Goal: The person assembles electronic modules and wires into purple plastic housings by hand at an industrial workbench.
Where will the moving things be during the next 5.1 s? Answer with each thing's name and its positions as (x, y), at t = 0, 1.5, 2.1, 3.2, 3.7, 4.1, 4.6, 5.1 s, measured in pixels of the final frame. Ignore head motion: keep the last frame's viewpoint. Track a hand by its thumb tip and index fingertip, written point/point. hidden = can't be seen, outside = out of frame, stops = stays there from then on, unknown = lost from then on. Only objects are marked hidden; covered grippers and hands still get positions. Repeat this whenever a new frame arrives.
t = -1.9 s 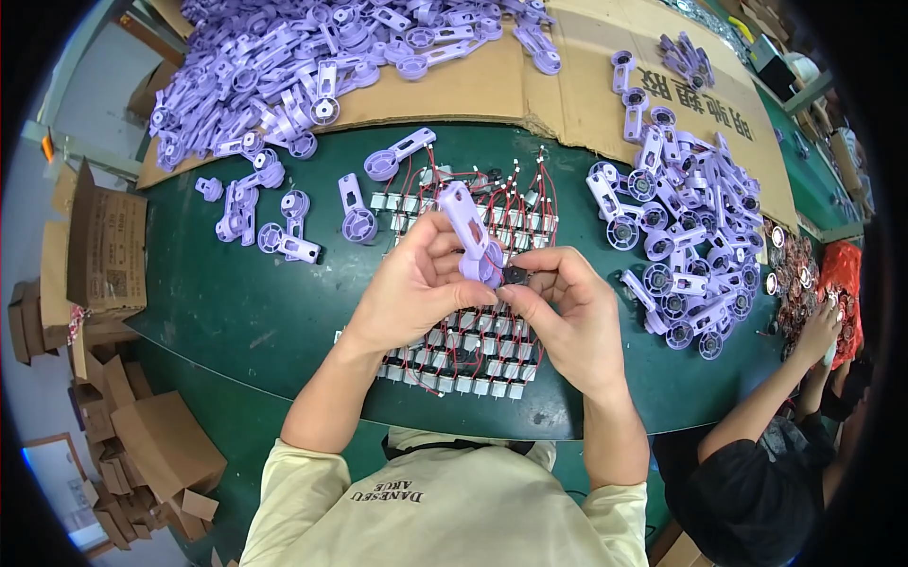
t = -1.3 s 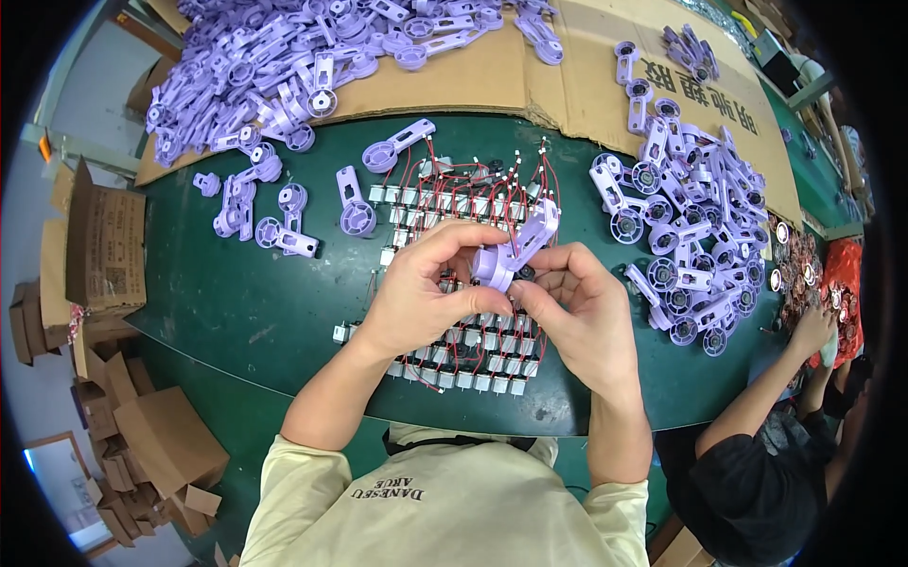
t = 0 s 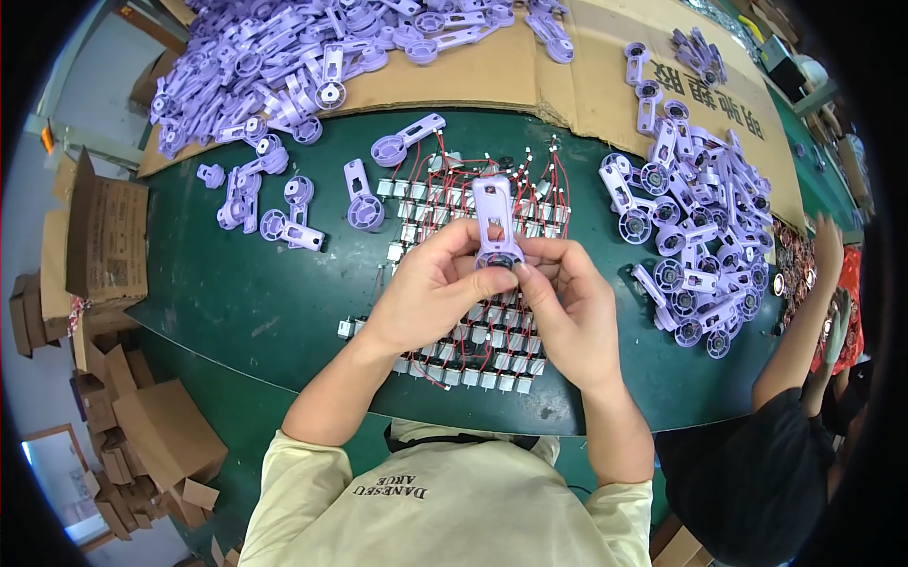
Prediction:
purple plastic housing: (495, 227) (521, 241) (506, 247) (641, 207) stops
purple plastic housing: (362, 196) (362, 196) (362, 196) (358, 176) (448, 183) (486, 214) (491, 220) (503, 234)
small black motor with wires: (499, 265) (531, 271) (510, 278) hidden (646, 233) stops
small black motor with wires: hidden hidden hidden (476, 255) (517, 247) hidden hidden hidden
left hand: (503, 276)/(510, 240) (507, 286)/(509, 252) (512, 293)/(492, 264) (366, 195)/(348, 194) (426, 203)/(456, 186) (480, 251)/(484, 208) (478, 251)/(484, 218) (490, 259)/(500, 231)
right hand: (519, 272)/(522, 246) (527, 262)/(532, 244) (511, 279)/(518, 251) (487, 279)/(477, 252) (528, 246)/(520, 252) (521, 266)/(524, 272) stops

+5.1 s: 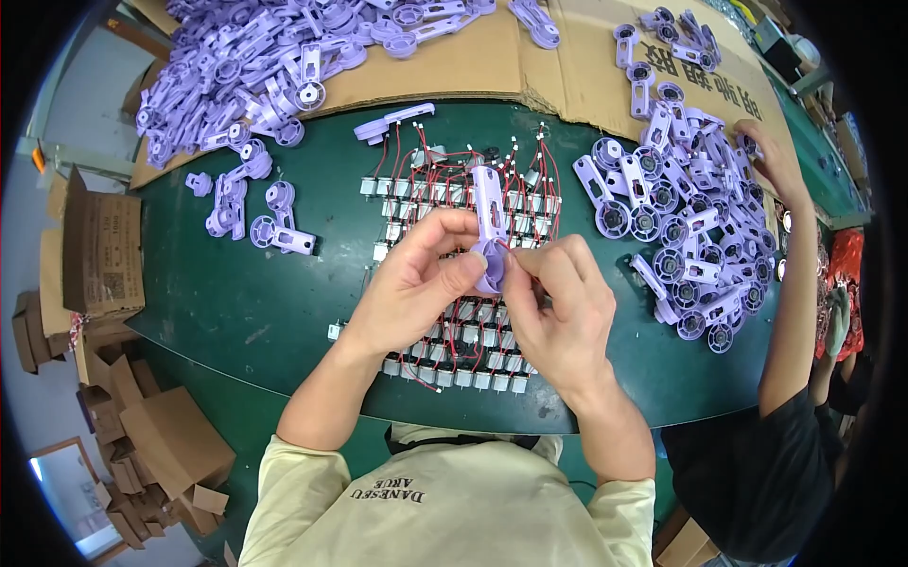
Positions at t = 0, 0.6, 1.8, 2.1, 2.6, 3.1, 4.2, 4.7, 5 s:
purple plastic housing: (491, 231) (486, 232) (486, 218) (496, 221) (476, 227) (507, 228) (505, 230) (516, 222) (675, 164)
small black motor with wires: hidden hidden (515, 257) (518, 256) (485, 268) (511, 260) (504, 268) (525, 260) hidden
left hand: (477, 258)/(488, 228) (484, 265)/(486, 224) (485, 274)/(483, 224) (491, 279)/(498, 234) (487, 271)/(493, 226) (489, 272)/(501, 236) (496, 281)/(492, 244) (495, 271)/(490, 234) (372, 136)/(359, 120)
right hand: (509, 267)/(518, 265) (507, 266)/(523, 264) (507, 280)/(514, 246) (509, 274)/(523, 244) (507, 272)/(512, 245) (527, 254)/(525, 229) (507, 274)/(514, 240) (524, 258)/(532, 233) (676, 208)/(695, 184)

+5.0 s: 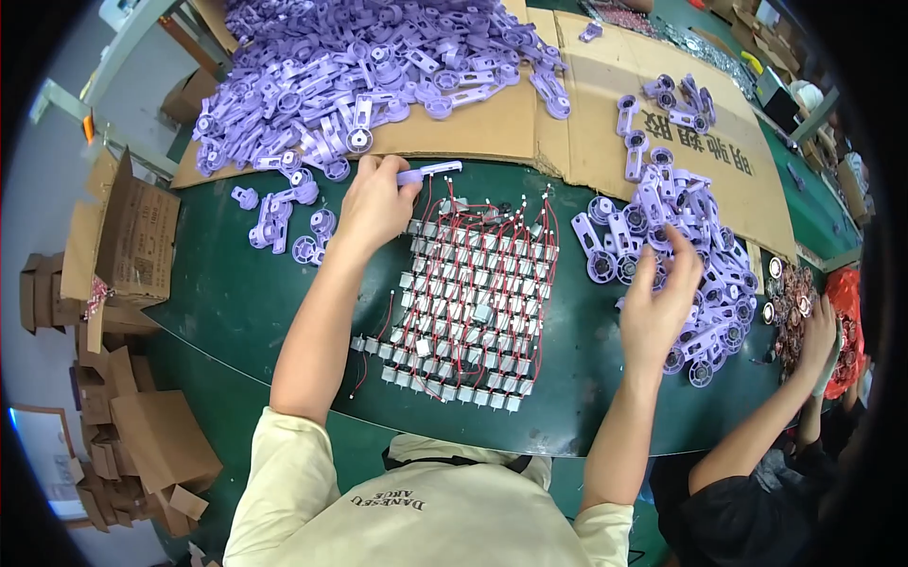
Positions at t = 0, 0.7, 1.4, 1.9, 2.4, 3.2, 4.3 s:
purple plastic housing: (424, 173) (445, 229) (486, 250) (493, 257) stops
left hand: (410, 181)/(400, 166) (446, 247)/(449, 231) (482, 275)/(496, 257) (486, 282)/(490, 261) (491, 286)/(496, 266) (494, 300)/(499, 271) (500, 300)/(499, 271)
right hand: (654, 252)/(671, 232) (497, 320)/(502, 291) (518, 303)/(526, 313) (507, 316)/(513, 317) (516, 296)/(522, 285) (512, 303)/(519, 301) (515, 297)/(524, 291)

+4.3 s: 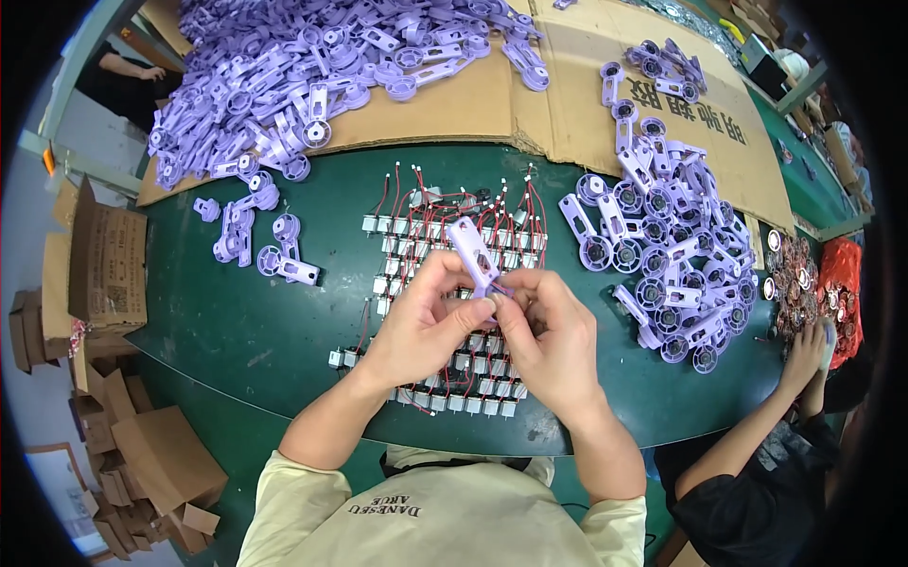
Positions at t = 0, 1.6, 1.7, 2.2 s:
purple plastic housing: (477, 261) (482, 267) (481, 266) (498, 256)
small black motor with wires: hidden (486, 299) (485, 298) (508, 290)
right hand: (502, 300)/(512, 293) (510, 300)/(513, 273) (505, 299)/(510, 274) (524, 276)/(519, 260)

